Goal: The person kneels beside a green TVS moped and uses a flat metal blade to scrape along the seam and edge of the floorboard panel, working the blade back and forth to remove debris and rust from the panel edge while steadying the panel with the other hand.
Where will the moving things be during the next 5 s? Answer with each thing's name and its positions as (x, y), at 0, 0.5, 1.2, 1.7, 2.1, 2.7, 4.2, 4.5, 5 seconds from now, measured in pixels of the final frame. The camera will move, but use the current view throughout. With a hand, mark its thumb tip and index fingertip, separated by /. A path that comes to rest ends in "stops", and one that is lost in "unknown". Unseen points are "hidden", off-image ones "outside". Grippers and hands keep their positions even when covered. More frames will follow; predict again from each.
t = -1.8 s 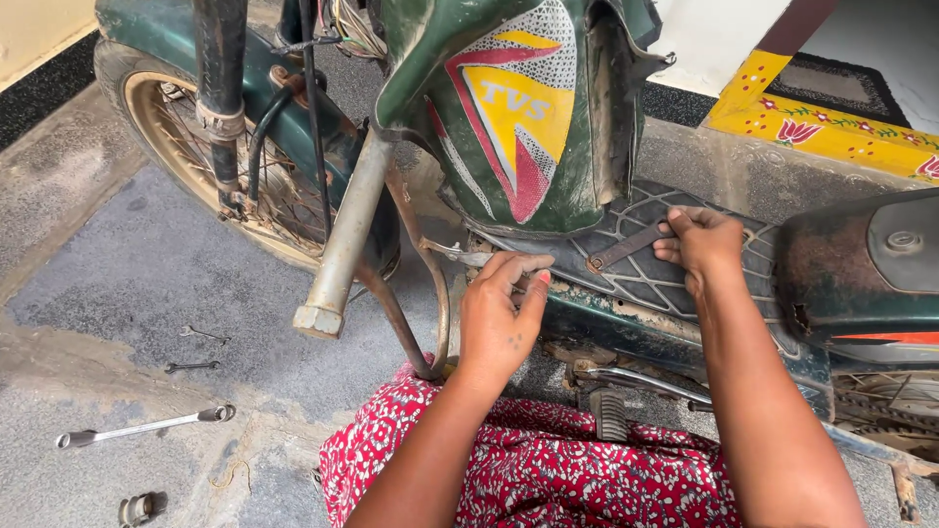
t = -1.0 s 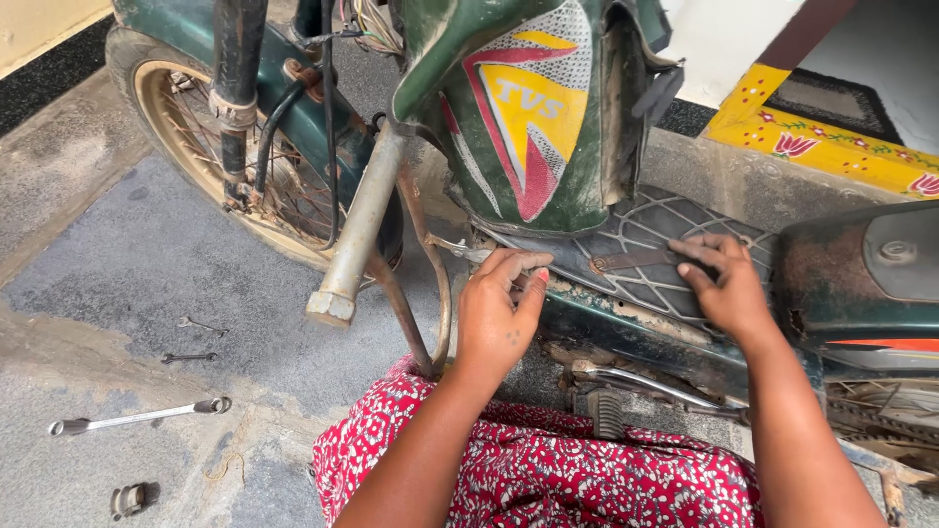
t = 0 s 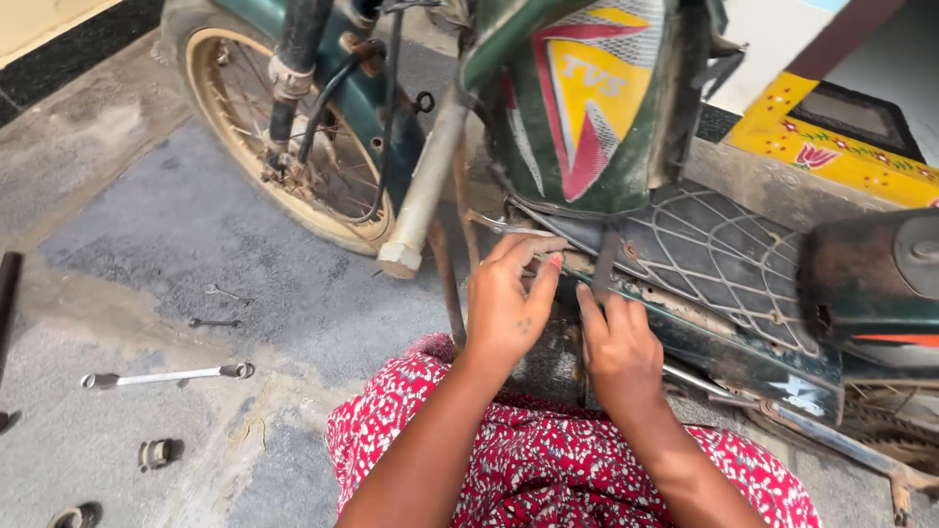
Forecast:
flat rusty metal blade tool: (603, 270) (665, 263) (645, 260) (651, 262) (655, 264) (649, 266) (646, 273) (647, 275) (639, 258)
left hand: (554, 256)/(558, 240) (544, 260)/(549, 245) (576, 272)/(579, 259) (571, 274)/(577, 259) (572, 268)/(576, 254) (572, 270)/(578, 254) (581, 276)/(586, 263) stops
right hand: (589, 325)/(582, 287) (724, 264)/(722, 259) (673, 259)/(674, 247) (675, 273)/(666, 253) (681, 278)/(672, 256) (680, 283)/(666, 258) (657, 291)/(654, 266) (659, 293)/(657, 266) (655, 270)/(644, 248)

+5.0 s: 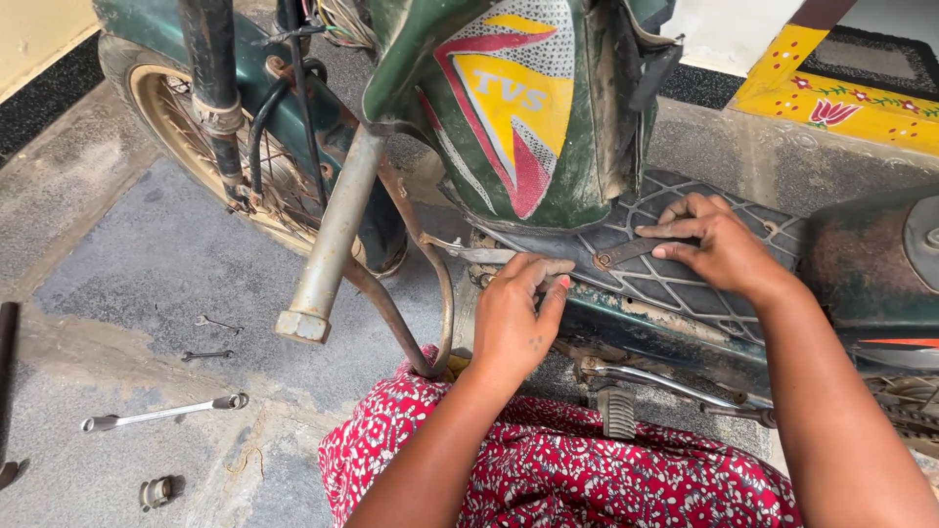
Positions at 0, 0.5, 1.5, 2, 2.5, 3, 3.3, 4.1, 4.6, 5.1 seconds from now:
flat rusty metal blade tool: (638, 246) (650, 248) (617, 296) (668, 263) (648, 278) (639, 268) (635, 257) (624, 289) (676, 252) (645, 244)
left hand: (563, 282)/(569, 267) (563, 282)/(569, 266) (537, 286)/(540, 269) (547, 294)/(548, 276) (569, 303)/(573, 286) (569, 303)/(572, 286) (566, 302)/(570, 283) (547, 307)/(548, 287) (535, 308)/(538, 291) (546, 296)/(548, 280)
right hand: (657, 259)/(643, 234) (703, 263)/(691, 230) (640, 323)/(645, 307) (753, 275)/(750, 250) (700, 304)/(693, 287) (687, 298)/(681, 271) (684, 276)/(668, 254) (634, 344)/(635, 301) (741, 261)/(732, 243) (693, 226)/(680, 219)

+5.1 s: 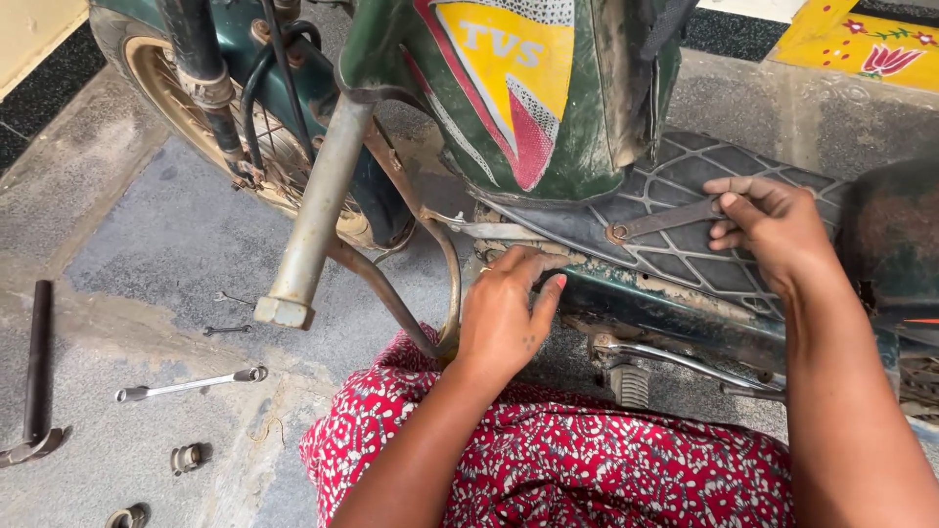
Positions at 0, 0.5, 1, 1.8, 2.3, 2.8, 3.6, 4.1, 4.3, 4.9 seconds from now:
flat rusty metal blade tool: (669, 220) (668, 230) (642, 277) (688, 221) (661, 229) (661, 224) (657, 211) (657, 223) (660, 236) (644, 263)
left hand: (558, 280)/(561, 262) (570, 284)/(574, 265) (563, 294)/(566, 274) (544, 280)/(546, 263) (564, 278)/(566, 257) (566, 280)/(568, 263) (569, 290)/(570, 273) (583, 300)/(585, 285) (586, 301)/(589, 284) (614, 301)/(614, 282)
right hand: (723, 199)/(709, 191) (719, 224)/(710, 219) (647, 310)/(658, 312) (744, 204)/(739, 208) (703, 223)/(705, 210) (691, 240)/(695, 209) (684, 218)/(679, 191) (686, 235)/(685, 209) (686, 258)/(690, 231) (679, 315)/(667, 272)

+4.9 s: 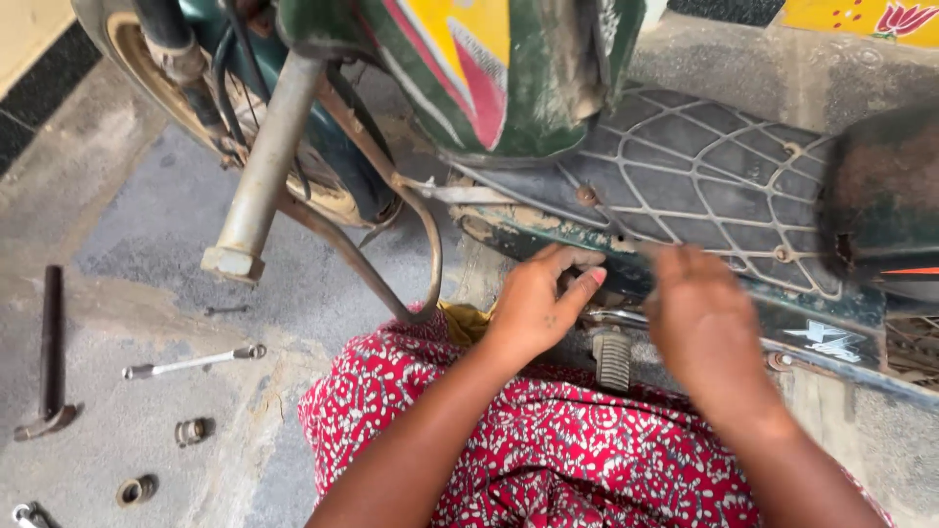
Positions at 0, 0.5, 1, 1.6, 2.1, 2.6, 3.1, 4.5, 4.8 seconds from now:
flat rusty metal blade tool: (628, 239) (582, 224) (526, 226) (516, 227) (529, 238) (527, 229) (541, 212) (637, 234) (634, 233)
left hand: (597, 279)/(597, 259) (562, 236)/(588, 259) (549, 237)/(569, 251) (540, 240)/(560, 250) (554, 248)/(569, 259) (552, 238)/(571, 249) (566, 227)/(585, 232) (598, 251)/(541, 229) (577, 241)/(527, 218)
right hand: (666, 291)/(651, 248) (583, 299)/(592, 248) (605, 206)/(599, 194) (571, 197)/(593, 190) (574, 200)/(573, 193) (572, 221)/(590, 204) (591, 187)/(600, 185) (664, 257)/(669, 223) (658, 259)/(656, 226)

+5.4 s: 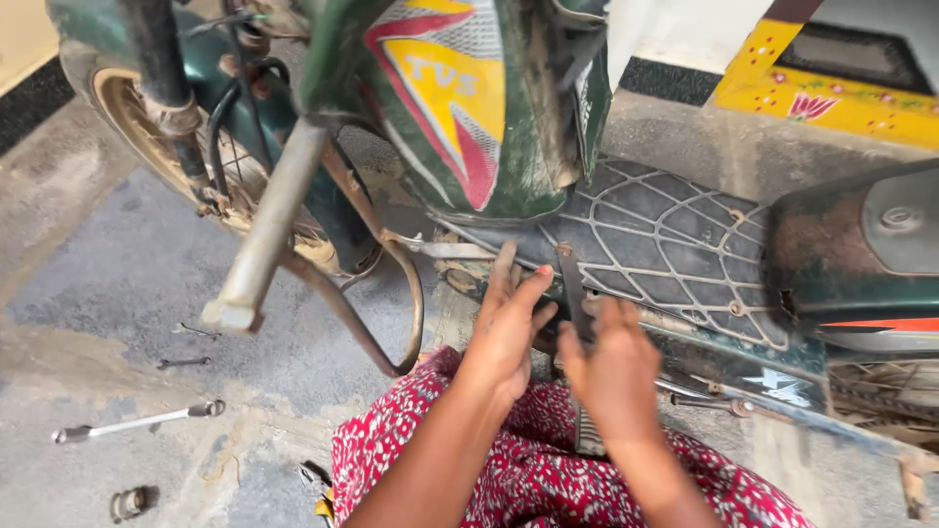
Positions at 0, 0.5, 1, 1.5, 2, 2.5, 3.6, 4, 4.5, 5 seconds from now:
flat rusty metal blade tool: (574, 290) (584, 277) (639, 269) (625, 251) (611, 248) (615, 278) (560, 255) (619, 228) (623, 258) (608, 255)
left hand: (546, 273)/(514, 243) (523, 263)/(496, 225) (553, 273)/(532, 230) (549, 270)/(539, 240) (549, 267)/(546, 242) (529, 268)/(526, 241) (482, 264)/(477, 237) (479, 261)/(476, 235) (518, 269)/(515, 246) (536, 270)/(537, 248)
right hand: (567, 327)/(591, 310) (559, 308)/(603, 293) (663, 294)/(667, 258) (655, 266)/(638, 240) (644, 253)/(618, 232) (644, 294)/(628, 264) (530, 253)/(538, 245) (617, 258)/(628, 245) (641, 279)/(633, 244) (634, 270)/(619, 238)

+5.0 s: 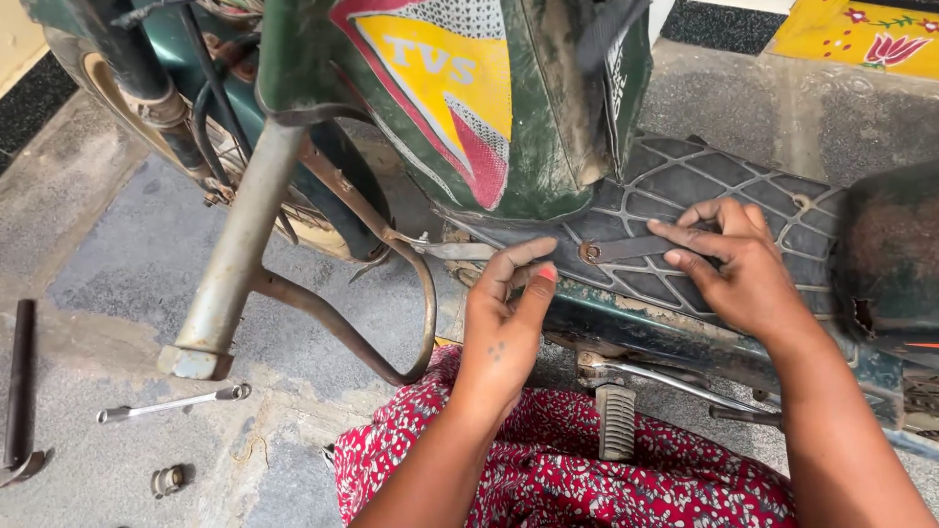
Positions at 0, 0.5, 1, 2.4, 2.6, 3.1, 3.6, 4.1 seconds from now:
flat rusty metal blade tool: (638, 246) (634, 240) (640, 243) (634, 235) (630, 238) (647, 260) (626, 295) (565, 301)
left hand: (551, 273)/(552, 245) (545, 279)/(546, 249) (530, 278)/(530, 250) (526, 280)/(524, 253) (516, 277)/(516, 253) (520, 283)/(521, 253) (540, 295)/(534, 260) (532, 313)/(518, 277)
right hand: (670, 263)/(653, 226) (664, 253)/(643, 223) (672, 260)/(650, 231) (679, 236)/(639, 224) (681, 242)/(637, 231) (678, 305)/(674, 252) (652, 377)/(644, 327) (531, 377)/(541, 344)

